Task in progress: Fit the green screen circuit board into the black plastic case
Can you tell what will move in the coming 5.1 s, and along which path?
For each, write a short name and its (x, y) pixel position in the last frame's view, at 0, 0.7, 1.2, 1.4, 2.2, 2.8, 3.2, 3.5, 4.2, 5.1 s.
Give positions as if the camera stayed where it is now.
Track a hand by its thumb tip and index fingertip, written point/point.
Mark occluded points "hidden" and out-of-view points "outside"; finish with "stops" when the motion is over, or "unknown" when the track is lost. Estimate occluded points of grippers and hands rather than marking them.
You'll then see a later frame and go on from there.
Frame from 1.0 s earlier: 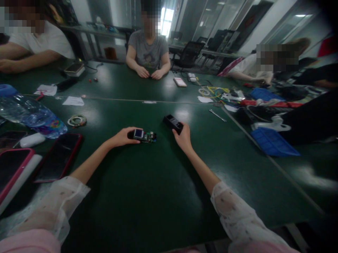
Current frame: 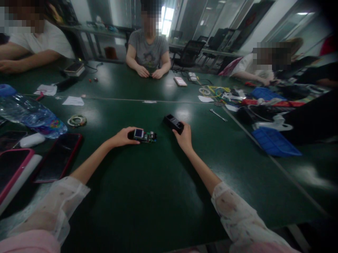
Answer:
black plastic case: (174, 124) (148, 131) (145, 137) (145, 137) (145, 140) (146, 138) (146, 137) (152, 130) (169, 124) (168, 124)
left hand: (138, 142)/(142, 130) (138, 143)/(140, 131) (138, 145)/(143, 128) (139, 145)/(143, 130) (139, 135)/(143, 133) (138, 133)/(141, 133) (138, 145)/(143, 130) stops
right hand: (175, 130)/(180, 122) (154, 140)/(156, 125) (151, 145)/(150, 131) (151, 146)/(151, 132) (152, 147)/(150, 135) (152, 146)/(151, 133) (152, 145)/(152, 132) (155, 139)/(159, 126) (170, 131)/(175, 122) (170, 131)/(175, 121)

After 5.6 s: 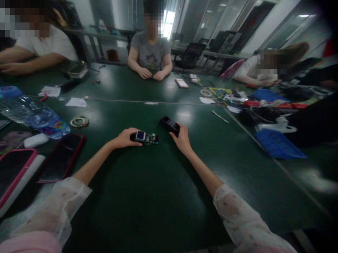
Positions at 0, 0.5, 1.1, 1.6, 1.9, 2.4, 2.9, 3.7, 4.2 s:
black plastic case: (170, 126) (169, 126) (151, 134) (146, 140) (147, 141) (148, 140) (148, 137) (157, 131) (171, 125)
left hand: (140, 145)/(143, 134) (141, 145)/(143, 133) (141, 145)/(143, 132) (141, 136)/(144, 127) (142, 138)/(145, 130) (141, 136)/(145, 131) (142, 140)/(145, 131) (141, 144)/(142, 132) (141, 144)/(142, 133)
right hand: (172, 132)/(176, 122) (170, 133)/(175, 122) (155, 143)/(156, 128) (155, 147)/(153, 134) (155, 147)/(153, 135) (155, 147)/(153, 134) (155, 146)/(155, 132) (159, 139)/(163, 127) (172, 131)/(178, 123)

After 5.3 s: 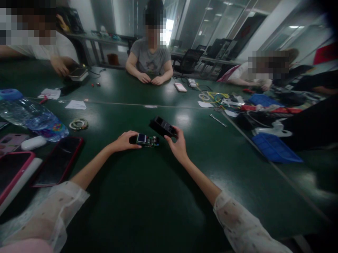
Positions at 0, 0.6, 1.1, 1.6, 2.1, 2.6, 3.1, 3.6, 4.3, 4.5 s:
black plastic case: (164, 128) (149, 141) (148, 144) (148, 144) (148, 143) (148, 144) (147, 143) (149, 141) (161, 129) (171, 126)
left hand: (140, 147)/(141, 137) (140, 149)/(142, 128) (139, 138)/(143, 135) (140, 138)/(143, 135) (140, 137)/(144, 135) (139, 137)/(143, 134) (140, 137)/(143, 135) (139, 135)/(143, 135) (140, 149)/(144, 135) (140, 149)/(143, 137)
right hand: (166, 136)/(172, 126) (155, 148)/(156, 136) (155, 150)/(154, 139) (154, 150)/(153, 139) (154, 150)/(154, 138) (154, 151)/(154, 138) (154, 151)/(154, 138) (153, 150)/(154, 137) (164, 137)/(169, 129) (172, 133)/(179, 126)

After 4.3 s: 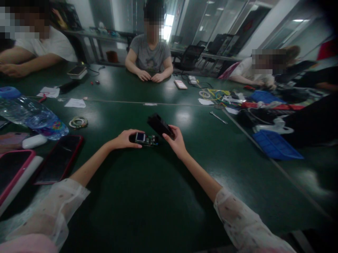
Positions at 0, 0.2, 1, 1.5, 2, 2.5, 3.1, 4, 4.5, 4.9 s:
black plastic case: (161, 126) (171, 123) (173, 126) (172, 126) (173, 125) (156, 128) (147, 139) stops
left hand: (140, 146)/(144, 133) (140, 146)/(143, 135) (140, 146)/(142, 135) (140, 146)/(142, 135) (140, 146)/(142, 135) (140, 146)/(142, 136) (140, 145)/(143, 129) (140, 139)/(144, 134) stops
right hand: (164, 135)/(169, 127) (172, 130)/(179, 123) (173, 132)/(181, 122) (174, 132)/(179, 124) (175, 131)/(180, 123) (160, 138)/(165, 125) (154, 148)/(153, 134) stops

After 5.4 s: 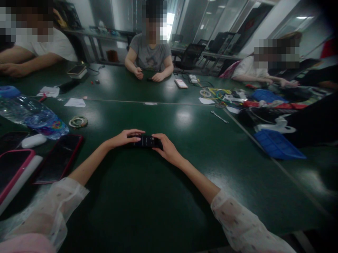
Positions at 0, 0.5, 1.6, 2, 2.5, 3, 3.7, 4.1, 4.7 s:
black plastic case: (147, 141) (147, 141) (148, 139) (163, 125) (171, 126) (171, 126) (171, 126) (163, 131) (151, 135)
left hand: (140, 139)/(145, 133) (140, 139)/(144, 133) (139, 146)/(142, 133) stops
right hand: (154, 148)/(152, 136) (154, 149)/(152, 136) (154, 146)/(154, 133) (165, 133)/(169, 123) (172, 132)/(178, 124) (172, 133)/(178, 124) (172, 133)/(178, 123) (166, 137)/(169, 126) (157, 144)/(157, 130)

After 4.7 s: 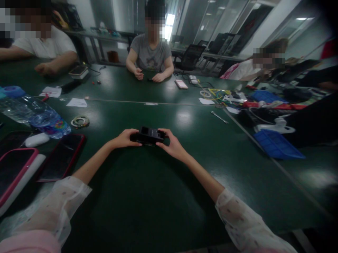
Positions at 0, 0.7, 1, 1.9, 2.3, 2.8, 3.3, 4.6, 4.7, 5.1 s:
black plastic case: (152, 135) (148, 140) (148, 140) (148, 141) (148, 141) (148, 141) (150, 139) (171, 126) stops
green circuit board with screen: (148, 143) hidden hidden hidden hidden hidden hidden (148, 137) stops
left hand: (141, 145)/(143, 134) (141, 136)/(145, 132) (141, 137)/(145, 134) (141, 140)/(145, 133) (141, 140)/(145, 134) (141, 138)/(145, 135) (141, 134)/(143, 137) (141, 143)/(146, 132) stops
right hand: (158, 144)/(159, 130) (155, 149)/(153, 135) (155, 149)/(153, 135) (155, 148)/(153, 136) (155, 148)/(153, 136) (155, 149)/(153, 135) (156, 147)/(155, 134) (173, 133)/(178, 123) stops

